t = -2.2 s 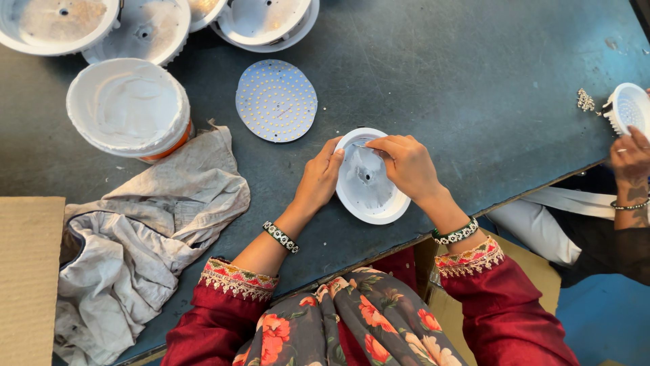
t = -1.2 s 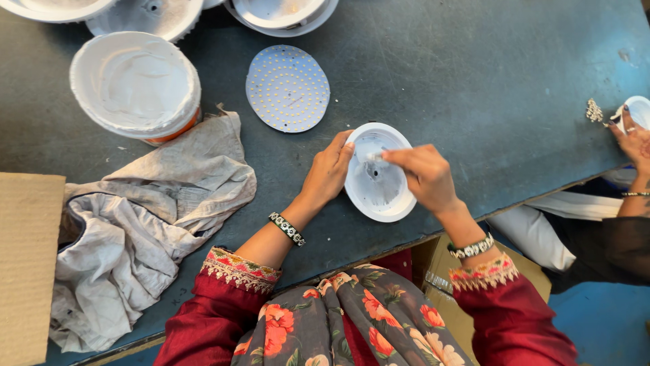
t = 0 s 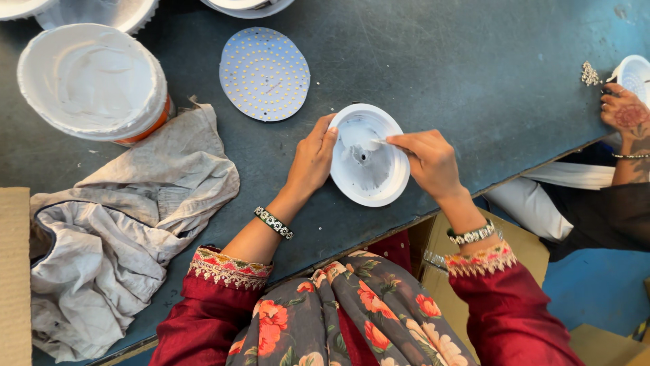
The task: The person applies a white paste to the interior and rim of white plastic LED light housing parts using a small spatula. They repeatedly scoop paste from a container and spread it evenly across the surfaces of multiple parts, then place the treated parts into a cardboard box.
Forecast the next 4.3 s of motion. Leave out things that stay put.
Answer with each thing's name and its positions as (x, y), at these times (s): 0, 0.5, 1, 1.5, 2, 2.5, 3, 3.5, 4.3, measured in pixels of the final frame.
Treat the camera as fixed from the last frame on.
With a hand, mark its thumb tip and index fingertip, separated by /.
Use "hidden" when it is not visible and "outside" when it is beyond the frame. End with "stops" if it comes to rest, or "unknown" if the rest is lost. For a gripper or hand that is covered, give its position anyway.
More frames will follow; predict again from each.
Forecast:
white round plastic light housing: (368, 156) (367, 154) (365, 154) (369, 145) (364, 157) (373, 191) (364, 187) (365, 185) (367, 175)
small flat metal spatula: (380, 141) (378, 177) (381, 155) (403, 134) (410, 153) (411, 171) (375, 167) (379, 191) (404, 173)
left hand: (333, 127)/(340, 117) (330, 127)/(336, 117) (331, 127)/(336, 116) (329, 133)/(326, 140) (329, 145)/(316, 131) (360, 157)/(361, 143) (350, 149)/(357, 140) (349, 146)/(355, 138) (338, 137)/(333, 131)
right hand: (401, 147)/(391, 139) (400, 186)/(387, 176) (395, 154)/(385, 147) (416, 136)/(407, 126) (417, 157)/(417, 147) (420, 175)/(417, 164) (385, 180)/(376, 173) (397, 207)/(383, 195) (417, 182)/(410, 171)

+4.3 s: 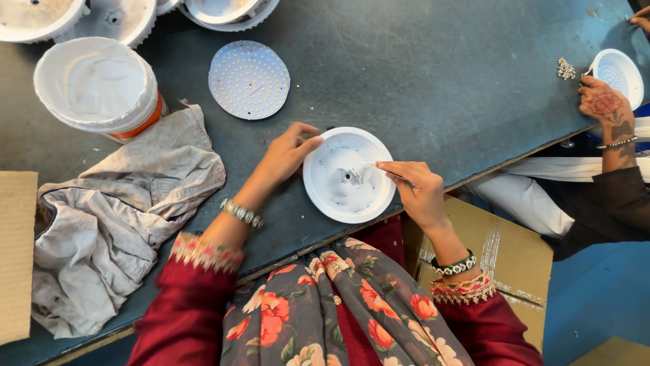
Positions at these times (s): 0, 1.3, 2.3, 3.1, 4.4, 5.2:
white round plastic light housing: (349, 175) (351, 167) (349, 169) (349, 170) (364, 147) (360, 150)
small flat metal spatula: (378, 167) (361, 163) (341, 162) (344, 178) (395, 140) (375, 163)
left hand: (317, 140)/(315, 137) (331, 137)/(331, 125) (329, 140)/(331, 126) (329, 140)/(330, 127) (330, 138)/(321, 125) (334, 128)/(333, 119)
right hand: (391, 174)/(383, 164) (377, 171)/(366, 163) (359, 168)/(349, 160) (369, 181)/(350, 178) (408, 147)/(403, 138) (397, 173)/(385, 162)

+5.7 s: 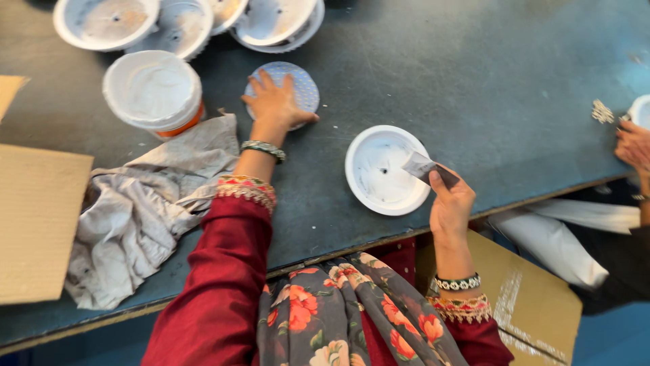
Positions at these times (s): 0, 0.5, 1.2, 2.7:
small flat metal spatula: (427, 169) (380, 175) (318, 180) hidden
round LED circuit board: (283, 94) (310, 146) (297, 149) (289, 128)
left hand: (315, 122)/(284, 73) (273, 132)/(320, 113) (263, 130)/(310, 112) (285, 111)/(328, 103)
right hand: (434, 173)/(434, 165) (388, 179)/(386, 167) (338, 192)/(323, 184) (174, 77)/(160, 80)

